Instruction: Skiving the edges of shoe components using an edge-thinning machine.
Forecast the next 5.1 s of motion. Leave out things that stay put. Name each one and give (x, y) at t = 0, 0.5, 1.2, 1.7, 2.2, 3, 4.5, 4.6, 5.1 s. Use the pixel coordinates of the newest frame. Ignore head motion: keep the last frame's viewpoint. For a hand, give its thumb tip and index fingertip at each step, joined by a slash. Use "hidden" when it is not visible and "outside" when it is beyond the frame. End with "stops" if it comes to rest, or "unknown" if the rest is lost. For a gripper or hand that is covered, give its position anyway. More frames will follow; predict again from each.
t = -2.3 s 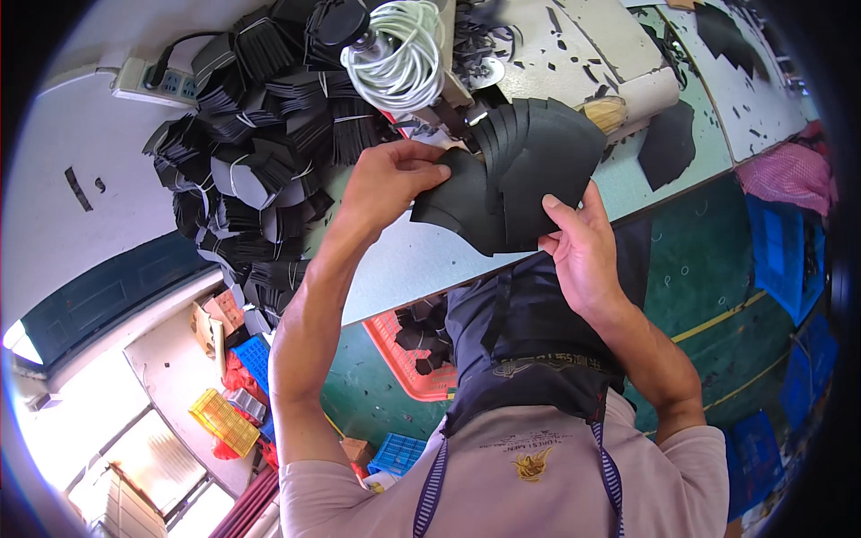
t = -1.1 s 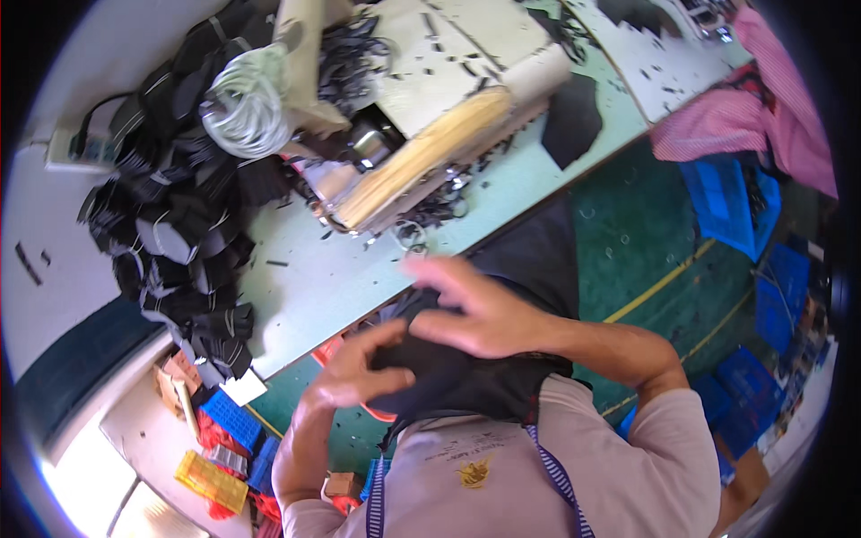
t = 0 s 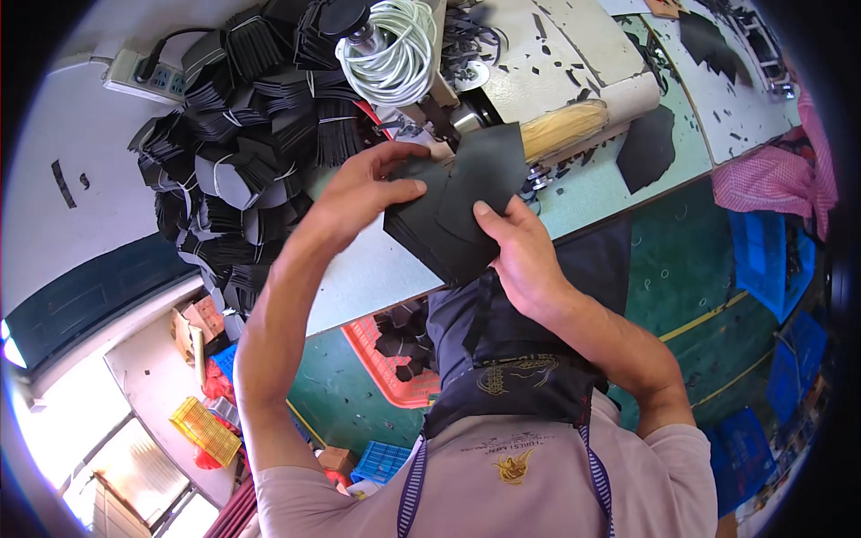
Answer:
stack of black shoe pieces: (455, 202) (461, 195) (455, 218) (462, 210) (473, 196) (468, 210) (491, 308) (498, 369) (494, 324)
left hand: (429, 177)/(427, 164) (431, 165)/(432, 154) (425, 168)/(413, 162) (426, 160)/(418, 151) (427, 155)/(419, 148) (429, 166)/(418, 160) (468, 251)/(469, 211) (501, 360)/(512, 314) (481, 315)/(492, 282)
right hand: (477, 204)/(461, 192) (482, 209)/(475, 186) (471, 231)/(474, 194) (483, 223)/(485, 192) (491, 217)/(491, 186) (489, 229)/(487, 204) (513, 307)/(490, 287) (517, 376)/(492, 351) (507, 318)/(498, 288)

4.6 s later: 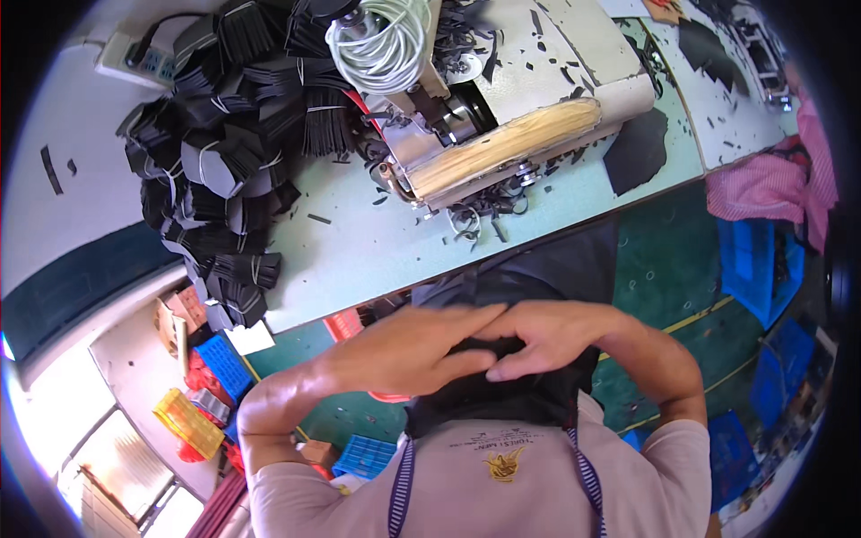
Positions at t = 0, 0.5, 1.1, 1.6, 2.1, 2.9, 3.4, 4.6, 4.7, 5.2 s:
stack of black shoe pieces: (478, 366) (475, 320) (398, 186) (389, 198) (422, 180) (427, 179) (432, 175) (464, 160) (488, 159) (514, 227)
left hand: (481, 358)/(493, 311) (462, 311)/(474, 278) (411, 160)/(412, 152) (416, 160)/(404, 160) (415, 160)/(408, 158) (415, 162)/(415, 150) (408, 166)/(408, 155) (408, 162)/(401, 159) (405, 155)/(396, 157) (442, 184)/(472, 200)
right hand: (497, 373)/(473, 348) (488, 314)/(479, 285) (516, 130)/(495, 95) (527, 142)/(509, 124) (517, 128)/(493, 113) (520, 131)/(488, 112) (528, 133)/(500, 115) (536, 138)/(503, 118) (550, 137)/(510, 120) (569, 210)/(527, 203)

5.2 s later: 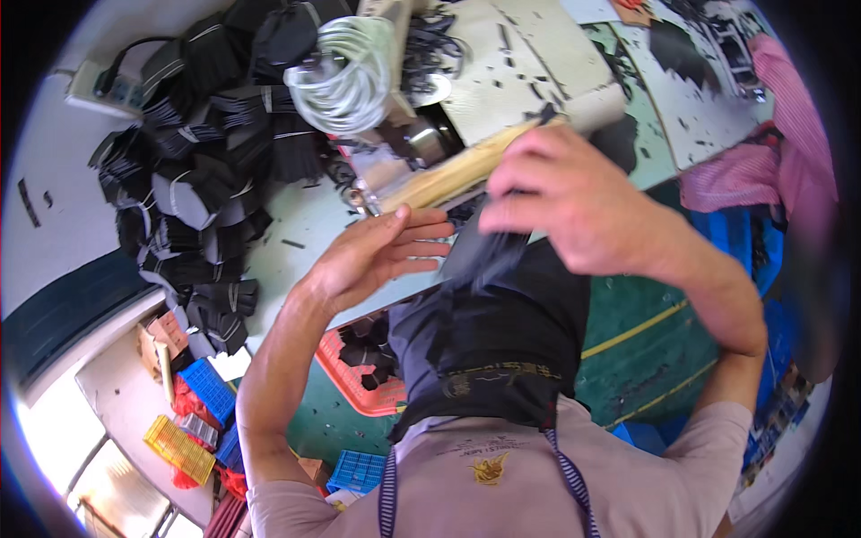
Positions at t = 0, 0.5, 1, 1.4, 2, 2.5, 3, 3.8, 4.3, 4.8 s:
stack of black shoe pieces: (484, 249) (492, 354) (510, 297) (408, 327) (422, 384) (440, 386) (384, 332) (409, 348) (351, 339) (401, 323)
small stack of black shoe pieces: (615, 141) (602, 154) (590, 218) (451, 328) hidden hidden hidden hidden hidden hidden
white rubber band: hidden hidden hidden hidden (426, 255) (433, 244) (430, 273) (461, 385) (395, 381) (398, 355)
left hand: (411, 209)/(442, 220) (490, 347)/(489, 308) (501, 289)/(499, 250) (408, 327)/(390, 276) (444, 400)/(420, 335) (441, 413)/(429, 357) (384, 367)/(388, 311) (412, 395)/(404, 309) (350, 395)/(369, 318) (412, 354)/(377, 309)
right hand: (540, 228)/(496, 225) (616, 151)/(638, 143) (578, 232)/(586, 191) (446, 346)/(438, 301) (438, 373)/(420, 337) (456, 249)/(450, 245) (443, 277)/(439, 267) (561, 344)/(459, 300) (533, 305)/(551, 308) (425, 417)/(376, 355)

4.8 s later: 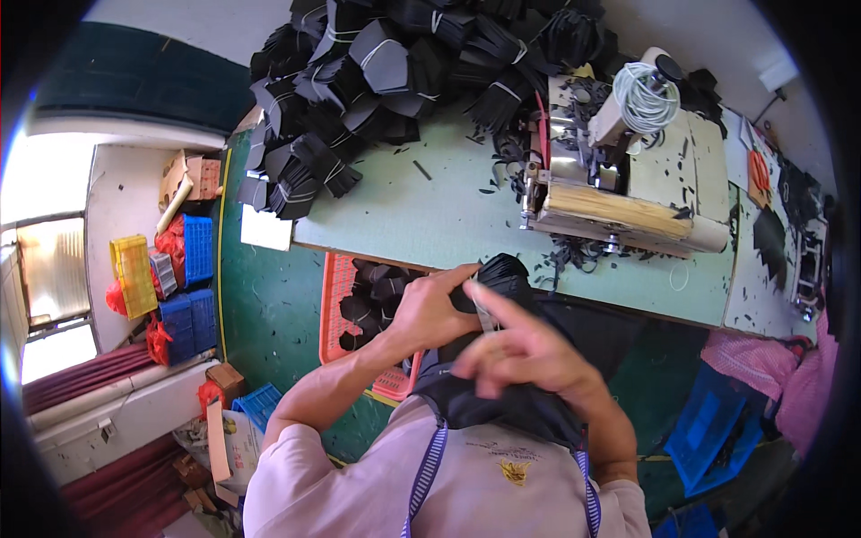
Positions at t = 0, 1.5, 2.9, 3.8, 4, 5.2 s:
stack of black shoe pieces: (495, 289) (291, 157) stops
bundle of black shoe pieces: (324, 164) (432, 271) (461, 329) (435, 219) (437, 219) (400, 237)
white rubber band: hidden (425, 271) (494, 312) hidden hidden hidden
left hand: (478, 322)/(471, 268) (407, 261)/(407, 238) (453, 339)/(478, 297) (443, 239)/(410, 217) (446, 238)/(411, 213) (386, 234)/(404, 225)
right hand: (496, 370)/(473, 295) (456, 280)/(452, 232) (537, 320)/(541, 327) (553, 258)/(557, 258) (455, 241)/(465, 240) (416, 234)/(433, 219)

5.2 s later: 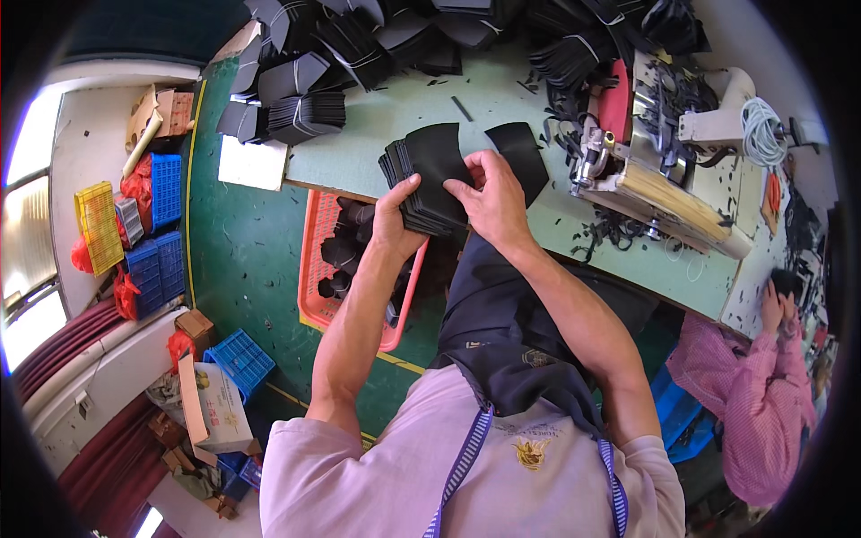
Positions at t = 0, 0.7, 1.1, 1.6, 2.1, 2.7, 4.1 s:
bundle of black shoe pieces: (425, 182) (425, 195) (436, 186) (402, 186) (438, 196) (447, 192) (446, 190)
black leather piece: (437, 161) (443, 113) (443, 113) (443, 113) hidden hidden hidden
black leather piece: hidden (450, 197) (498, 166) (509, 141) (509, 141) (509, 141) hidden
black leather piece: hidden hidden (454, 184) (449, 162) (449, 120) stops
left hand: (414, 177)/(434, 168) (437, 204)/(421, 174) (435, 190)/(434, 171) (406, 188)/(410, 171) (448, 203)/(434, 177) (452, 198)/(444, 174) (463, 199)/(447, 168)
right hand: (450, 182)/(471, 166) (432, 189)/(450, 178) (509, 162)/(512, 160) (458, 167)/(475, 158) (446, 188)/(460, 179) (479, 180)/(478, 180) (462, 184)/(475, 175)

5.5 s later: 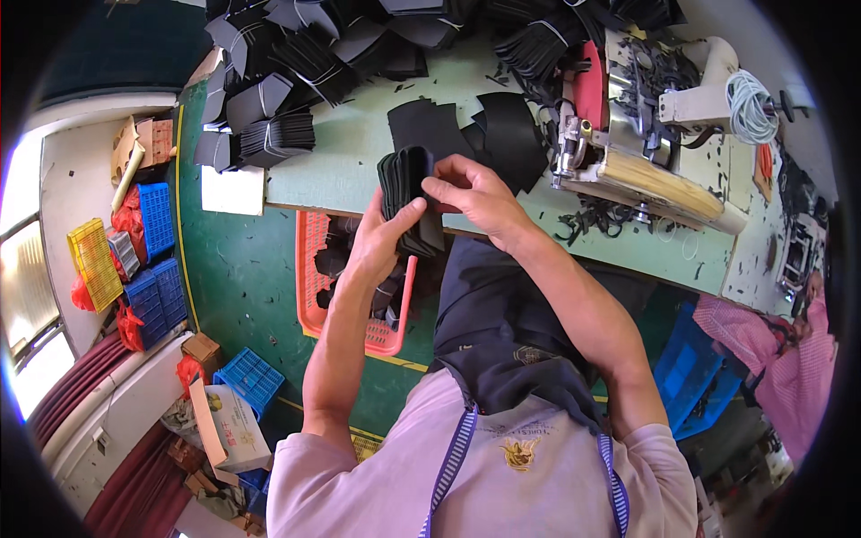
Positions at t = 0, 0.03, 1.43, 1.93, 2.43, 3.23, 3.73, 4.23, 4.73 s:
bundle of black shoe pieces: (410, 198) (412, 198) (425, 198) (430, 191) (417, 194) (390, 189) (413, 183) (368, 192) (389, 181)
few black leather pieces: hidden hidden hidden hidden hidden hidden hidden (414, 152) (433, 121)
left hand: (422, 204)/(412, 179) (420, 203)/(414, 180) (428, 199)/(423, 178) (437, 202)/(427, 173) (419, 193)/(419, 179) (405, 196)/(396, 181) (410, 181)/(413, 169) (374, 184)/(373, 173) (385, 185)/(382, 175)
right hand: (425, 181)/(433, 182) (432, 179)/(436, 182) (433, 193)/(446, 179) (436, 191)/(452, 176) (460, 172)/(470, 175) (413, 178)/(432, 162) (485, 138)/(506, 108) (431, 151)/(439, 154) (414, 171)/(430, 146)

